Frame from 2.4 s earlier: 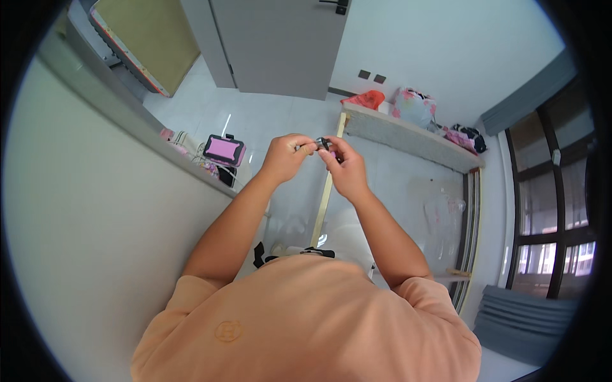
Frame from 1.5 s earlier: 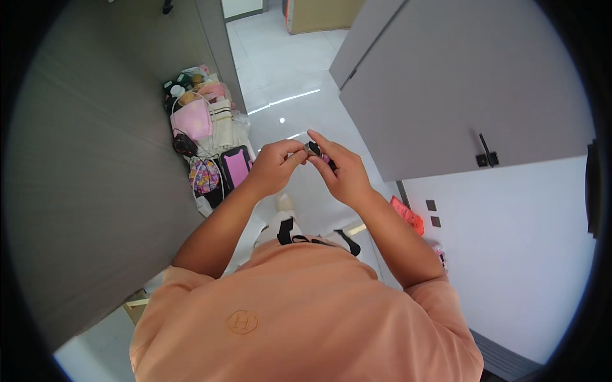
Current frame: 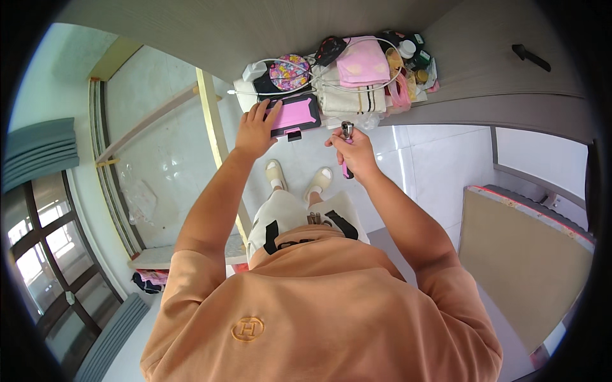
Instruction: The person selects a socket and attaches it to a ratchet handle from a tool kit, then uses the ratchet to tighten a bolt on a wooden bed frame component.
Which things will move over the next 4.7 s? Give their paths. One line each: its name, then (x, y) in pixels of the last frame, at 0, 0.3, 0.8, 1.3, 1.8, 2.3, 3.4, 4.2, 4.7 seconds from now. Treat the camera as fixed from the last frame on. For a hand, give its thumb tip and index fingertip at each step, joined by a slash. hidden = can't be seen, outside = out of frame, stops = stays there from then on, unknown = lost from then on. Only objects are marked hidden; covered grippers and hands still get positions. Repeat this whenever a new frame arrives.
pink and black ratchet handle: (347, 150) (343, 145) (332, 129) (317, 109) (297, 86) (291, 87) (316, 80) (323, 80) (322, 82)
left hand: (275, 140)/(281, 104) (269, 128)/(275, 94) (268, 86)/(265, 86) (266, 78)/(263, 85) (269, 77)/(269, 85) (270, 78)/(269, 85) (262, 78)/(266, 87) stops
right hand: (332, 138)/(333, 138) (328, 133)/(329, 133) (319, 117)/(320, 117) (300, 105)/(305, 106) (288, 85)/(295, 81) (288, 89)/(293, 85) (301, 80)/(310, 79) (306, 81)/(308, 78) (306, 85)/(310, 79)

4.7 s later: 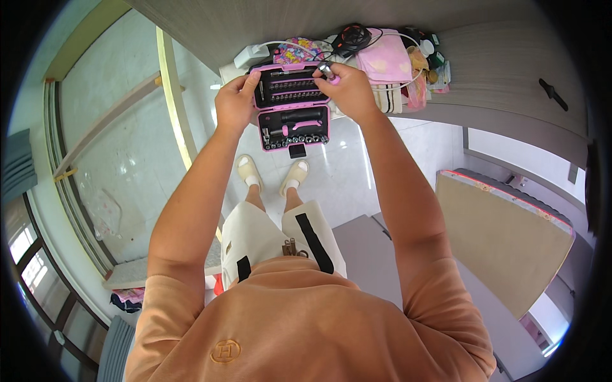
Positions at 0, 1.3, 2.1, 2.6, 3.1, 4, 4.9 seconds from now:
pink and black ratchet handle: (335, 81) (312, 87) (339, 120) (341, 138) (343, 142) (343, 136) (317, 84)
right hand: (316, 82)/(319, 76) (302, 90)/(306, 85) (326, 105)/(324, 103) (324, 126)/(322, 115) (325, 131)/(321, 121) (332, 117)/(329, 115) (299, 83)/(307, 83)

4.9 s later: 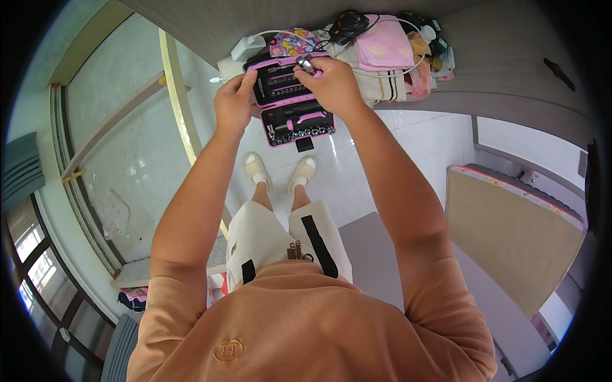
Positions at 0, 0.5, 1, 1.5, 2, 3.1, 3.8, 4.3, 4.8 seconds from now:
pink and black ratchet handle: (317, 74) (309, 81) (358, 78) (338, 78) (318, 104) (338, 104) (346, 108) (341, 100) (335, 103)
right hand: (298, 72)/(306, 73) (296, 82)/(302, 75) (336, 73)/(341, 73) (322, 74)/(331, 72) (299, 101)/(300, 93) (320, 96)/(325, 87) (330, 100)/(332, 93) (324, 92)/(326, 84) (317, 97)/(320, 85)

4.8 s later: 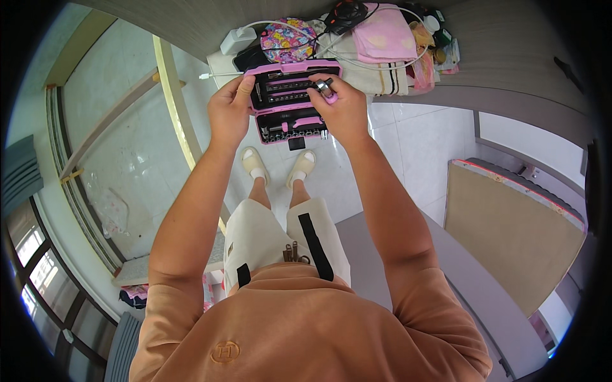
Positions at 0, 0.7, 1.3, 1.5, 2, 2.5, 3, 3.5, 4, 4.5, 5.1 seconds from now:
pink and black ratchet handle: (331, 98) (335, 95) (329, 87) (327, 85) (341, 80) (344, 144) (340, 141) (343, 134) (379, 151) (298, 214) (50, 251)
pink and black tool case: (292, 106) (293, 102) (292, 97) (291, 94) (290, 93) (289, 90) (290, 97) (292, 101) (300, 113) (231, 177) (117, 324)
small metal socket bit: hidden hidden hidden hidden (314, 67) (327, 123) (325, 119) (328, 109) (360, 120) (236, 186) (42, 255)
left hand: (251, 76)/(254, 77) (251, 74)/(253, 73) (249, 68)/(252, 69) (248, 66)/(250, 66) (247, 66)/(251, 69) (245, 66)/(246, 61) (249, 85)/(243, 65) (246, 123)/(262, 95) (278, 124)/(278, 100) (234, 197)/(232, 178) (47, 262)/(38, 251)
right hand: (312, 92)/(315, 79) (316, 87)/(321, 77) (315, 80)/(317, 71) (313, 79)/(313, 69) (316, 71)/(320, 65) (332, 124)/(331, 128) (338, 115)/(335, 120) (341, 107)/(336, 110) (368, 124)/(364, 128) (251, 187)/(247, 187) (47, 259)/(35, 234)

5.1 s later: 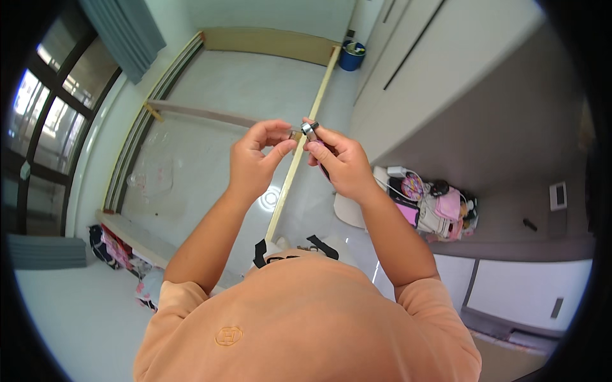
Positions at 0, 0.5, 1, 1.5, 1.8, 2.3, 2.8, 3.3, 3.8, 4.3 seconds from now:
pink and black ratchet handle: (319, 149) (286, 99) (331, 56) (321, 49) (268, 33) (241, 20) (260, 3) outside (308, 14) (312, 40)
small metal socket bit: (293, 135) (272, 83) (319, 44) (313, 37) (259, 24) (233, 12) outside outside (314, 11) (320, 38)
left hand: (292, 142)/(289, 127) (269, 89)/(267, 84) (319, 45)/(320, 54) (310, 37)/(309, 47) (258, 24)/(260, 32) (230, 11)/(232, 20) outside/(252, 1) outside (313, 10)/(312, 11) (317, 35)/(316, 39)
right hand: (311, 146)/(304, 124) (279, 89)/(272, 80) (327, 50)/(322, 39) (316, 44)/(316, 36) (263, 27)/(261, 26) (236, 15)/(236, 15) (257, 0)/outside outside (312, 10)/(310, 14) (318, 39)/(314, 40)

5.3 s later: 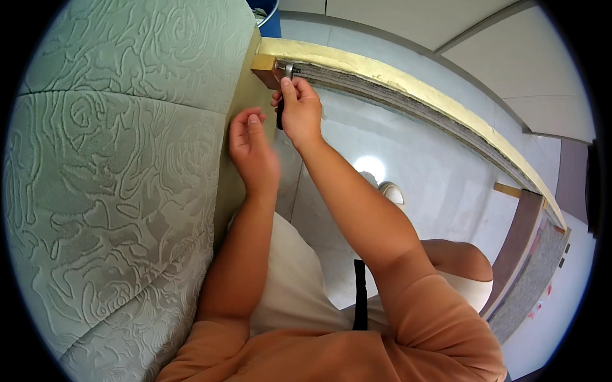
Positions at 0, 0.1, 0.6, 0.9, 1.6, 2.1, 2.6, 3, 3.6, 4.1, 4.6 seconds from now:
pink and black ratchet handle: (284, 96) (284, 93) (292, 88) (286, 94) (276, 98) (290, 84) (284, 96) (283, 93) (280, 96) (282, 94) (290, 88)
left hand: (252, 117)/(258, 111) (251, 119)/(257, 113) (252, 119)/(260, 111) (253, 119)/(261, 110) (254, 125)/(249, 110) (259, 125)/(252, 109) (260, 124)/(254, 108) (260, 123)/(252, 107) (262, 122)/(254, 107) stops

